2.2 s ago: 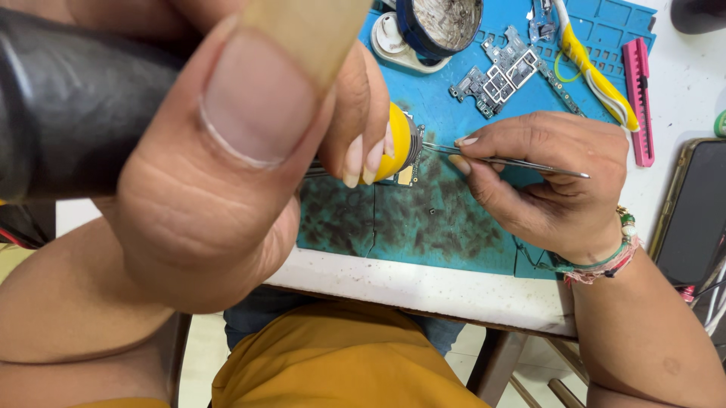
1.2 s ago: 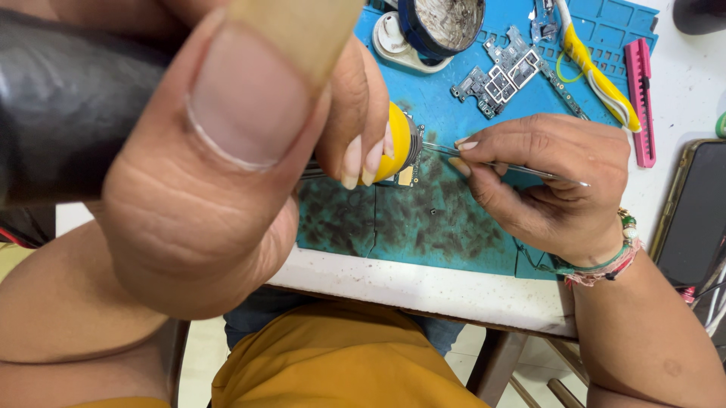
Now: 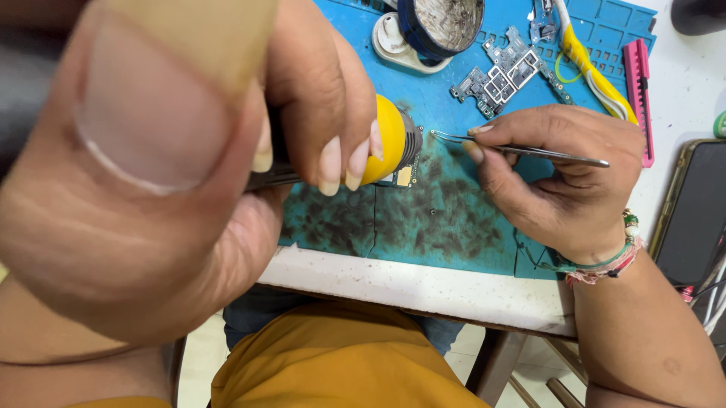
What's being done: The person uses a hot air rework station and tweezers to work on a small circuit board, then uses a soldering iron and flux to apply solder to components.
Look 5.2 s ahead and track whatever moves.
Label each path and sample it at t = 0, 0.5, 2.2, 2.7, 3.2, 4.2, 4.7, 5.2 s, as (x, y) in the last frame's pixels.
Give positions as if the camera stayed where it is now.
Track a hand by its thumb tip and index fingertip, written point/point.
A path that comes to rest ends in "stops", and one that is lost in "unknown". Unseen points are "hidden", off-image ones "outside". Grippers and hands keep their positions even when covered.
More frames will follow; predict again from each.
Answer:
black and yellow hot air gun: (278, 138) (257, 138) hidden hidden hidden hidden hidden hidden
curved metal tweezers: (520, 150) (521, 147) (547, 122) (535, 130) (530, 145) (528, 146) (527, 144) (605, 99)
left hand: (201, 96)/(231, 93) (168, 116)/(227, 104) (127, 125)/(187, 154) outside outside outside outside outside/(390, 5)
right hand: (480, 149)/(490, 133) (479, 145)/(491, 129) (502, 120)/(509, 113) (489, 129)/(505, 116) (486, 137)/(500, 122) (485, 143)/(498, 126) (485, 141)/(498, 127) (610, 106)/(596, 107)

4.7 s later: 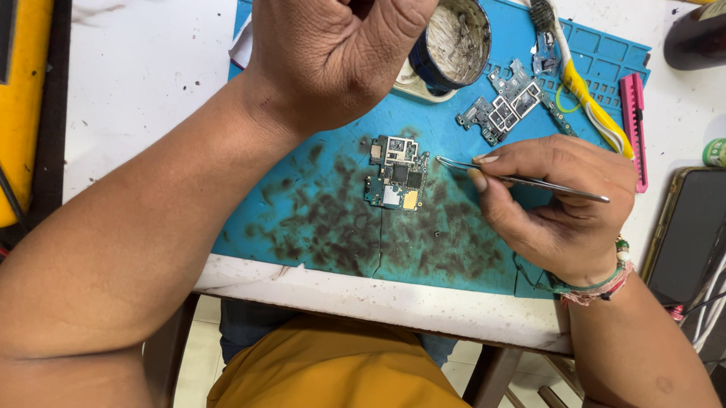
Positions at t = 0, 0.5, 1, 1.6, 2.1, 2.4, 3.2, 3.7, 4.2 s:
curved metal tweezers: (522, 179) (595, 136) (601, 123) (598, 129) (515, 191) (505, 190) stops
left hand: outside/(403, 39) outside/(390, 47) outside/(393, 49) outside/(396, 46) (404, 5)/(400, 37) (403, 10)/(399, 40) stops
right hand: (481, 173)/(494, 162) (600, 143)/(587, 144) (622, 131)/(611, 132) (602, 135)/(592, 134) (475, 182)/(482, 169) (471, 185)/(477, 172) stops

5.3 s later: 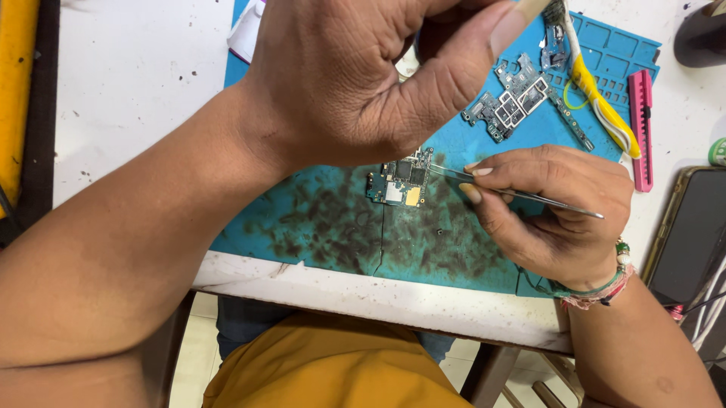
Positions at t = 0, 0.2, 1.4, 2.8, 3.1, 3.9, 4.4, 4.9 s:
curved metal tweezers: (515, 193) (512, 194) (526, 191) (544, 170) (566, 162) (556, 166) stops
small green circuit board with gold pad: (400, 175) (400, 175) (400, 175) (412, 169) (441, 147) (439, 76) stops
left hand: (464, 29)/(495, 34) (468, 35)/(490, 49) (388, 192)/(390, 104) (372, 196)/(386, 131) (385, 166)/(357, 144) (406, 88)/(420, 21) stops
right hand: (476, 183)/(486, 171) (476, 185)/(484, 174) (487, 181)/(497, 170) (499, 157)/(515, 144) (517, 148)/(536, 134) (510, 150)/(526, 138) (508, 152)/(524, 140) (503, 155)/(519, 141)

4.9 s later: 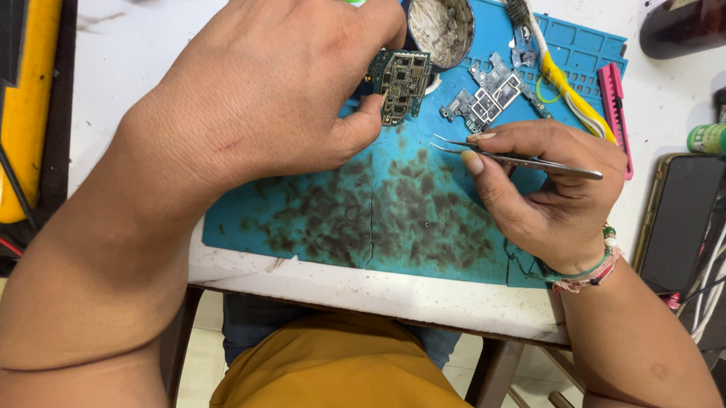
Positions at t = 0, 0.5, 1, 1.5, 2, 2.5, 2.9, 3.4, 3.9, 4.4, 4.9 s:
small green circuit board with gold pad: (400, 86) (394, 112) (389, 165) stops
left hand: (374, 101)/(382, 35) (370, 133)/(374, 93) (342, 176)/(359, 135) (369, 151)/(364, 112) (368, 149)/(357, 112) (369, 149)/(363, 109) (369, 152)/(362, 109) (370, 150)/(362, 110) (371, 151)/(362, 112) (371, 151)/(364, 111) (372, 152)/(369, 104)

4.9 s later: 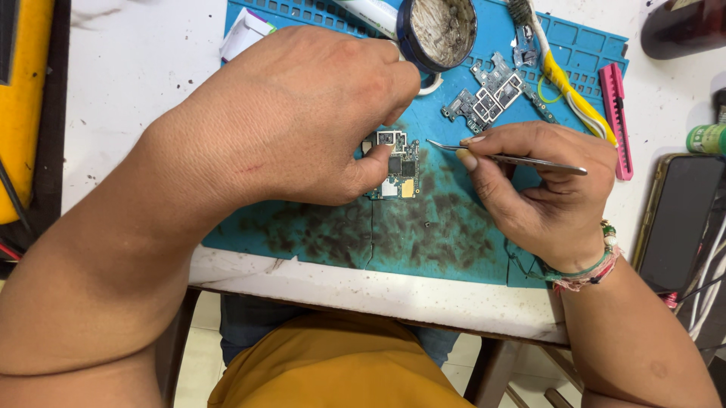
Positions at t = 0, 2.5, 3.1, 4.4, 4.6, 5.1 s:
curved metal tweezers: (507, 158) (565, 125) (574, 135) (559, 155) (558, 154) (575, 152)
round dark blue flux tin: (437, 29) (449, 56) (473, 79) (479, 76) (480, 77) (477, 67)
left hand: (374, 152)/(371, 104) (429, 103)/(431, 21) (425, 125)/(472, 43) (442, 135)/(455, 30) (439, 134)/(461, 25) (437, 130)/(449, 28)
right hand: (473, 154)/(482, 142) (528, 112)/(546, 94) (536, 126)/(554, 112) (517, 134)/(532, 127) (515, 132)/(531, 129) (537, 135)/(554, 127)

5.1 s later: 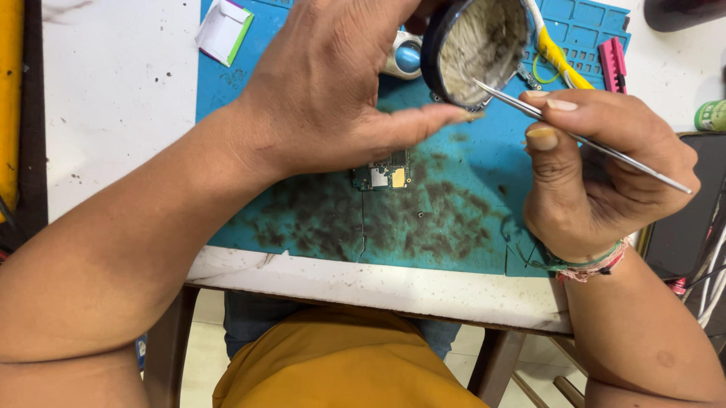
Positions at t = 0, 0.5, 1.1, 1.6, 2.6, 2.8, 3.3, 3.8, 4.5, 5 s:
curved metal tweezers: (582, 137) (540, 160) (503, 162) (495, 162) (494, 160) (491, 162) (493, 161) (567, 128) (524, 119) (565, 116)
round dark blue flux tin: (475, 48) (434, 23) (431, 23) (431, 23) (431, 23) (431, 23) (431, 23) (431, 23) (443, 25) (441, 20)
left hand: (433, 117)/(443, 5) (370, 113)/(379, 44) (372, 193)/(397, 98) (371, 197)/(381, 120) (371, 193)/(379, 124) (372, 192)/(379, 124) (370, 192)/(377, 124) (371, 188)/(376, 122) (422, 74)/(404, 32) (418, 69)/(413, 23)
right hand: (541, 120)/(560, 110) (493, 148)/(507, 139) (460, 155)/(473, 149) (453, 158)/(465, 150) (452, 154)/(466, 148) (453, 156)/(465, 148) (453, 155)/(465, 147) (510, 110)/(524, 93) (507, 115)/(499, 98) (529, 98)/(539, 82)

